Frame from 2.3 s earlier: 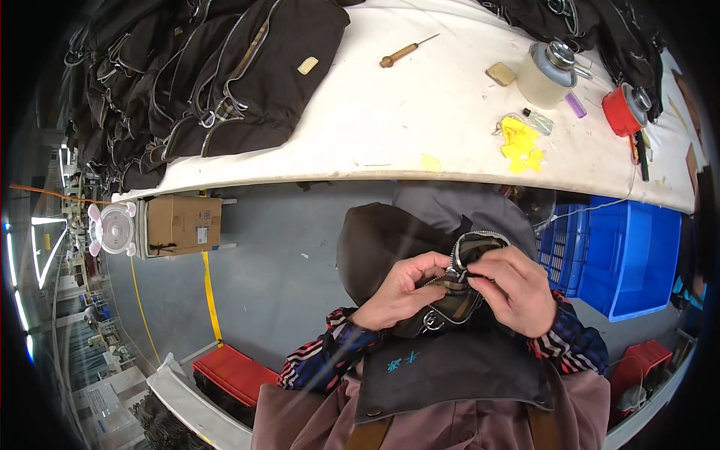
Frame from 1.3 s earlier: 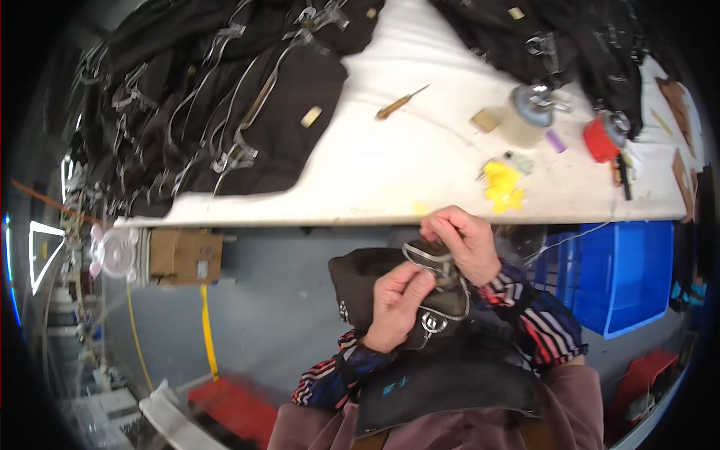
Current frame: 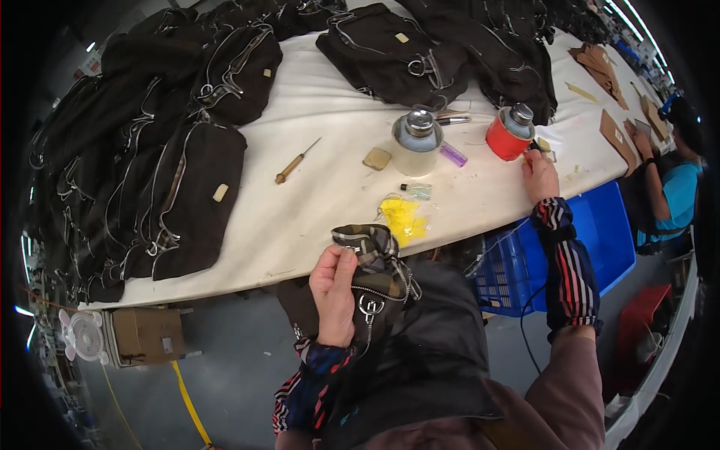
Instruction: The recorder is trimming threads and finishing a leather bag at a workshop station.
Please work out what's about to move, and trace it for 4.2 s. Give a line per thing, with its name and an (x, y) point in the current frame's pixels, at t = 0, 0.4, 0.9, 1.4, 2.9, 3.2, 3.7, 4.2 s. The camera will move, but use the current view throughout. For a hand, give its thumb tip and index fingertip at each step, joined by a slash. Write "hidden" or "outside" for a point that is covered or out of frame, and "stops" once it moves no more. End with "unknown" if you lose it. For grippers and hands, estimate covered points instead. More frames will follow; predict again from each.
dark zippered bag with plaid lining: (358, 290) (353, 292) (349, 296) (348, 295) (346, 310) (351, 307) (340, 342) (330, 350)
red-handled thread snips: (525, 160) (528, 175) (427, 222) (377, 249) (346, 265) (356, 255) (369, 279) (375, 327)
left hand: (348, 252)/(353, 254) (360, 257)/(351, 240) (360, 258)/(348, 223) (358, 257)/(342, 220) (347, 263)/(325, 234) (342, 261)/(327, 233) (356, 322)/(357, 294) (356, 352)/(348, 328)
right hand: (524, 164)/(527, 157) (536, 190)/(538, 171) (447, 242)/(435, 212) (396, 256)/(399, 231) (346, 260)/(343, 248) (351, 253)/(354, 239) (367, 289)/(373, 300) (374, 339)/(376, 334)

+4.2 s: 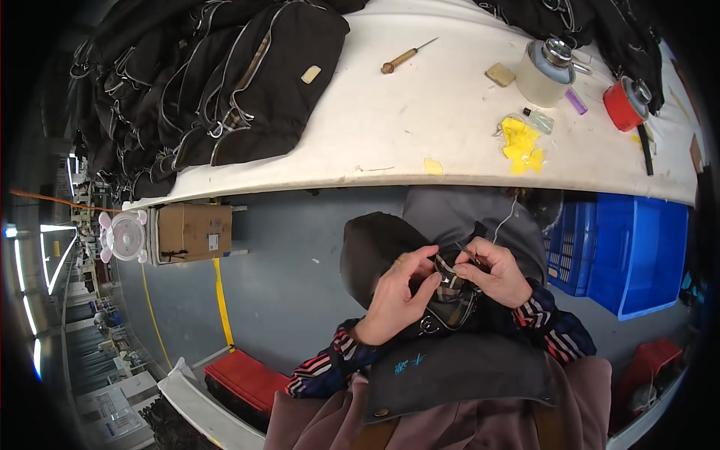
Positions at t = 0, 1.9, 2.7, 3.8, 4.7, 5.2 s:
red-handled thread snips: (472, 256) (467, 279) (466, 276) (492, 251) (482, 259) (485, 264)
left hand: (437, 280)/(435, 250) (429, 284)/(429, 281) (410, 270)/(414, 272) (442, 247)/(441, 225) (466, 256)/(462, 223) (452, 246)/(443, 222)
right hand: (458, 270)/(461, 264) (478, 295)/(474, 271) (476, 293)/(472, 271) (471, 259)/(478, 252) (473, 267)/(481, 262) (484, 281)/(492, 253)

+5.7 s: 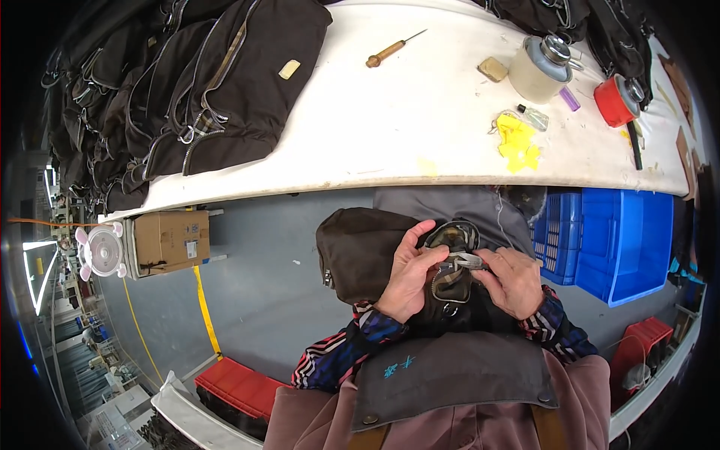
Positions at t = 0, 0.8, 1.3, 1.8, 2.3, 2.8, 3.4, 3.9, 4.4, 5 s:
dark zippered bag with plaid lining: (398, 268) (400, 264) (401, 264) (399, 264) (401, 267) (406, 266) (409, 263) (432, 277) stops
red-handled thread snips: (472, 261) (487, 244) (475, 261) (490, 245) (574, 135) (589, 125) stops
left hand: (446, 246)/(434, 224) (448, 248)/(436, 224) (449, 249)/(437, 226) (450, 248)/(437, 225) (429, 238)/(441, 227) (428, 251)/(439, 249) (461, 284)/(470, 259) (447, 286)/(450, 280) (459, 289)/(454, 296) (453, 306)/(448, 291)
right hand: (478, 275)/(483, 253) (486, 259)/(489, 242) (483, 271)/(485, 249) (487, 265)/(490, 244) (570, 152)/(580, 129) outside outside (468, 279)/(470, 275) (463, 282)/(469, 284) (462, 261)/(464, 278)

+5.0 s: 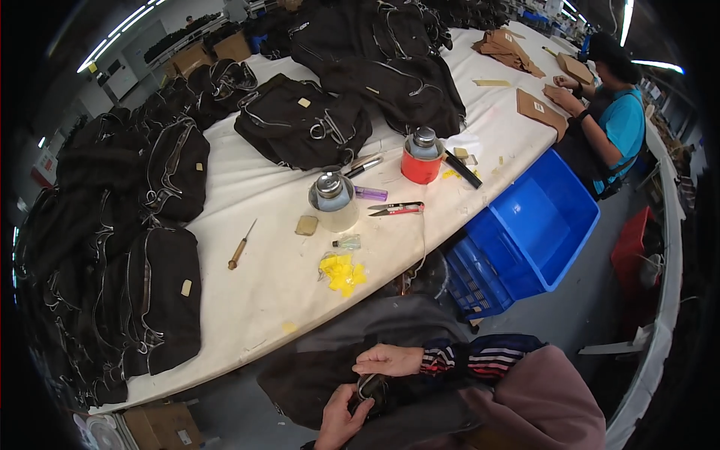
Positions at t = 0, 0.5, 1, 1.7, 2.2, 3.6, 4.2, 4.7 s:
dark zippered bag with plaid lining: (338, 388) (340, 391) (342, 388) (342, 398) (330, 399) (284, 403) (275, 397) (263, 423)
left hand: (373, 402)/(362, 393) (372, 403)/(371, 399) (371, 391)/(369, 395) (382, 388)/(387, 375) (379, 393)/(368, 385) (245, 413)/(231, 403) (271, 443)/(232, 434) outside/(267, 434)
right hand: (355, 370)/(368, 379) (359, 375)/(373, 380) (372, 388)/(382, 385) (387, 363)/(404, 368) (341, 372)/(357, 377) (332, 366)/(329, 365) (315, 381)/(315, 382) (345, 421)/(346, 419)

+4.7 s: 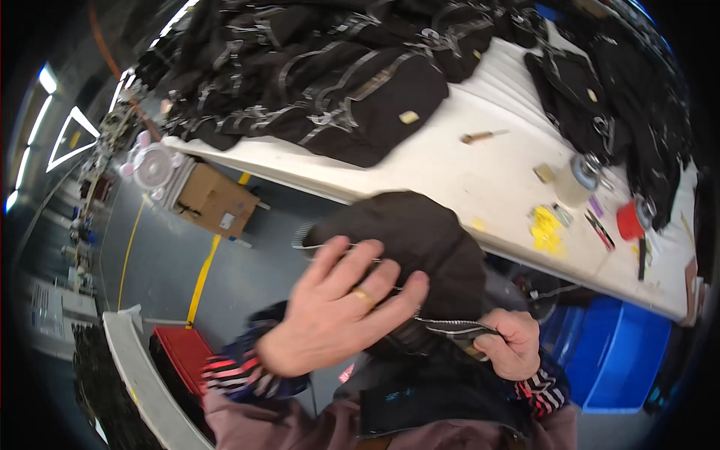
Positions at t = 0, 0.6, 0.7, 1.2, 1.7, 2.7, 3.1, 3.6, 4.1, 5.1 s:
dark zippered bag with plaid lining: (411, 268) (465, 349) (466, 345) (476, 331) (497, 321) (405, 290) (410, 297) (438, 300) (439, 282) (453, 305)
left hand: (385, 301)/(416, 281) (476, 359)/(487, 352) (477, 360)/(491, 347) (477, 329)/(495, 295) (468, 362)/(478, 342) (435, 253)/(436, 247) (446, 318)/(460, 262) (391, 312)/(393, 258) (386, 291)/(397, 254) (425, 317)/(438, 307)
right hand: (474, 333)/(475, 333) (510, 328)/(514, 315) (513, 335)/(518, 312) (507, 333)/(514, 318) (539, 328)/(544, 319) (446, 322)/(439, 314) (457, 326)/(445, 307) (496, 322)/(493, 296) (444, 294)/(432, 266) (500, 303)/(481, 276)

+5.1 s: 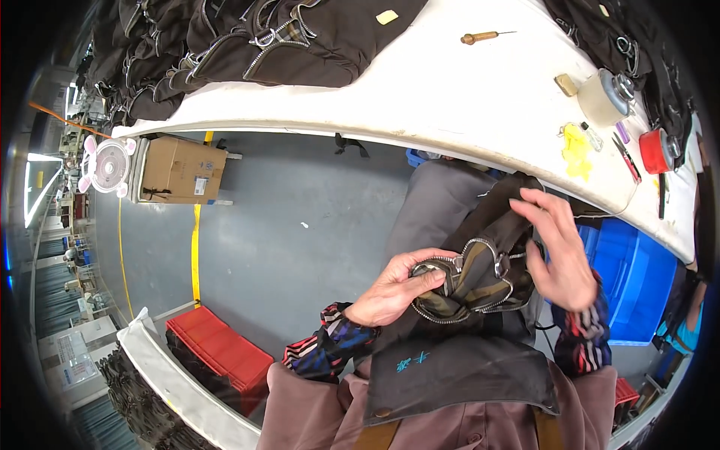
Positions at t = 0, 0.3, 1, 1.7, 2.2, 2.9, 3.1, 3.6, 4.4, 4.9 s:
dark zippered bag with plaid lining: (481, 256) (471, 237) (449, 240) (431, 227) (457, 233) (458, 246) (461, 241) (516, 286) (531, 278) (487, 236)
left hand: (450, 276)/(463, 259) (402, 254)/(423, 227) (376, 256)/(384, 238) (355, 241)/(333, 192) (399, 281)/(402, 279) (409, 293)/(401, 293) (426, 296)/(421, 298) (520, 312)/(508, 320) (529, 305)/(519, 303) (450, 254)/(455, 235)
right hand: (537, 249)/(515, 219) (458, 285)/(453, 268) (495, 192)/(477, 167) (516, 183)/(503, 177) (482, 157)/(477, 166) (498, 174)/(491, 167) (469, 309)/(471, 287) (522, 314)/(537, 304) (556, 295)/(556, 305) (466, 244)/(472, 249)

